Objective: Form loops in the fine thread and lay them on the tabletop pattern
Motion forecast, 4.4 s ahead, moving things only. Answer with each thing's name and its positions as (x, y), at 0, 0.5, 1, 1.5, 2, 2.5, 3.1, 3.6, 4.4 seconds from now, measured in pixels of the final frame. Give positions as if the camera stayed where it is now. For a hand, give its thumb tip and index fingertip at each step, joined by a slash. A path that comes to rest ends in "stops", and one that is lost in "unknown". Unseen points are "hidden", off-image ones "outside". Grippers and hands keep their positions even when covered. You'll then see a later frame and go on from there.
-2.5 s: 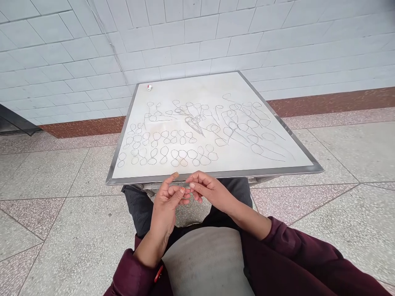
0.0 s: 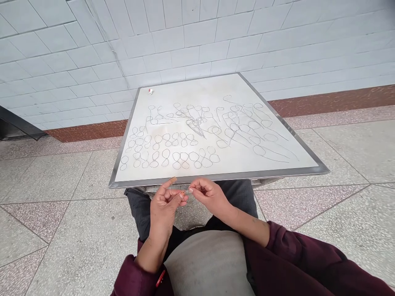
thin wire loop piece: (188, 192) (187, 192) (182, 194) (182, 197) (183, 201) (183, 199) stops
right hand: (190, 190)/(191, 193) (192, 191)/(191, 195) (182, 199)/(185, 195) (186, 202)/(184, 202) (187, 206)/(185, 205) (182, 203)/(185, 199) (184, 201)/(182, 190) (185, 201)/(183, 192) (185, 204)/(182, 193)

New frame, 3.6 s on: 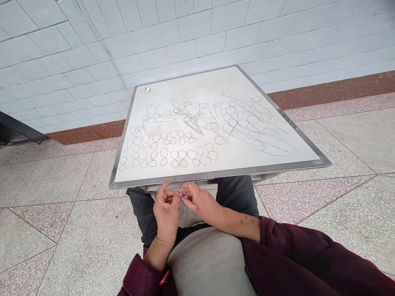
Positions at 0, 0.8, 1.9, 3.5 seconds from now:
thin wire loop piece: (180, 195) (180, 195) (183, 187) (223, 153)
left hand: (178, 193)/(171, 181) (179, 193)/(170, 179) (179, 188)/(172, 176) (185, 193)/(181, 186)
right hand: (184, 200)/(182, 191) (183, 203)/(181, 192) (182, 192)/(185, 182) (231, 156)/(229, 157)

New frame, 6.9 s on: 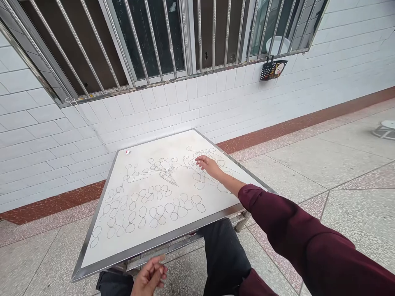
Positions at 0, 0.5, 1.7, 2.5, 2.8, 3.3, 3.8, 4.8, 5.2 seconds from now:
thin wire loop piece: (196, 163) (188, 173) (174, 205) (156, 226) (155, 224) (154, 224) (150, 232) (155, 230) (153, 226)
left hand: (164, 256)/(166, 248) (187, 178)/(186, 169) (164, 206)/(162, 197) (151, 224)/(147, 213) (148, 221)/(143, 208) (143, 221)/(137, 219) (140, 227)/(121, 214) (150, 235)/(121, 219) (152, 235)/(127, 223)
right hand: (199, 162)/(196, 161) (189, 175)/(183, 176) (184, 207)/(177, 205) (168, 228)/(159, 226) (166, 225)/(159, 223) (171, 234)/(162, 236) (170, 242)/(156, 242) (167, 228)/(155, 219) (171, 226)/(152, 225)

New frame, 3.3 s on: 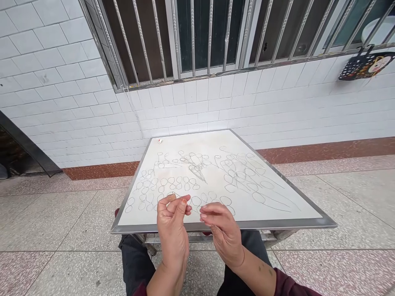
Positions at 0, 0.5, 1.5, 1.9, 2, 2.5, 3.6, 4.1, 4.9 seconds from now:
thin wire loop piece: (193, 206) (190, 211) (195, 211) (193, 207) (193, 207) (196, 208) (192, 221) (189, 224) (186, 227)
left hand: (183, 199)/(175, 197) (181, 203)/(163, 188) (188, 214)/(168, 192) (189, 214)/(176, 195) (189, 214)/(177, 194) (191, 217)/(195, 198) (193, 227)/(186, 204) (187, 227)/(183, 209) (183, 224)/(181, 209)
right hand: (209, 220)/(203, 218) (210, 226)/(199, 221) (206, 213)/(198, 201) (208, 213)/(193, 205) (207, 214)/(193, 205) (205, 214)/(193, 209) (194, 216)/(191, 215) (192, 220)/(190, 221) (188, 234)/(184, 223)

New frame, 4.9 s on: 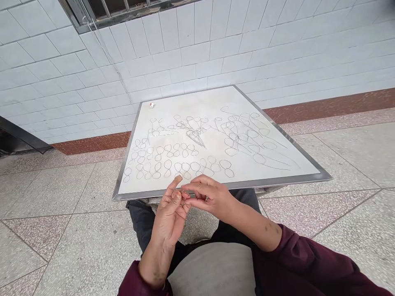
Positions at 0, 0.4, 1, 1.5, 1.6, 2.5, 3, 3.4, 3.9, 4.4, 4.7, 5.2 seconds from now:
thin wire loop piece: (184, 194) (184, 194) (186, 199) (189, 201) (189, 202) (181, 201) (178, 202) (182, 207) (177, 197) (179, 198) (181, 200) (182, 204)
left hand: (181, 192)/(178, 178) (181, 193)/(175, 177) (188, 199)/(178, 178) (189, 203)/(181, 182) (189, 204)/(181, 183) (177, 202)/(164, 181) (173, 202)/(160, 183) (181, 209)/(170, 185) (169, 203)/(171, 189) (176, 205)/(177, 191) (180, 207)/(180, 193) (184, 211)/(181, 196)
right hand: (187, 201)/(181, 192) (186, 200)/(181, 191) (185, 196)/(180, 195) (189, 193)/(181, 199) (189, 194)/(179, 197) (186, 197)/(182, 191) (187, 191)/(181, 196) (191, 191)/(182, 188) (190, 194)/(179, 188) (189, 193)/(180, 193) (186, 195)/(179, 193) (185, 197)/(177, 197)

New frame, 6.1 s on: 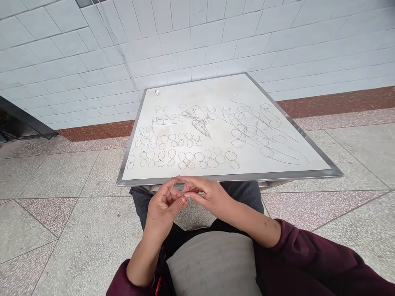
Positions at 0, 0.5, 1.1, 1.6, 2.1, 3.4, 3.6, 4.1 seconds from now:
left hand: (186, 197)/(180, 179) (182, 193)/(165, 173) (176, 191)/(161, 174) (172, 190)/(158, 176) (172, 190)/(158, 176) (180, 197)/(166, 179) stops
right hand: (187, 193)/(177, 180) (188, 192)/(177, 175) (182, 197)/(183, 190) (183, 195)/(179, 198) (184, 195)/(179, 196) (181, 195)/(180, 197) (181, 197)/(181, 200) (184, 193)/(181, 196)

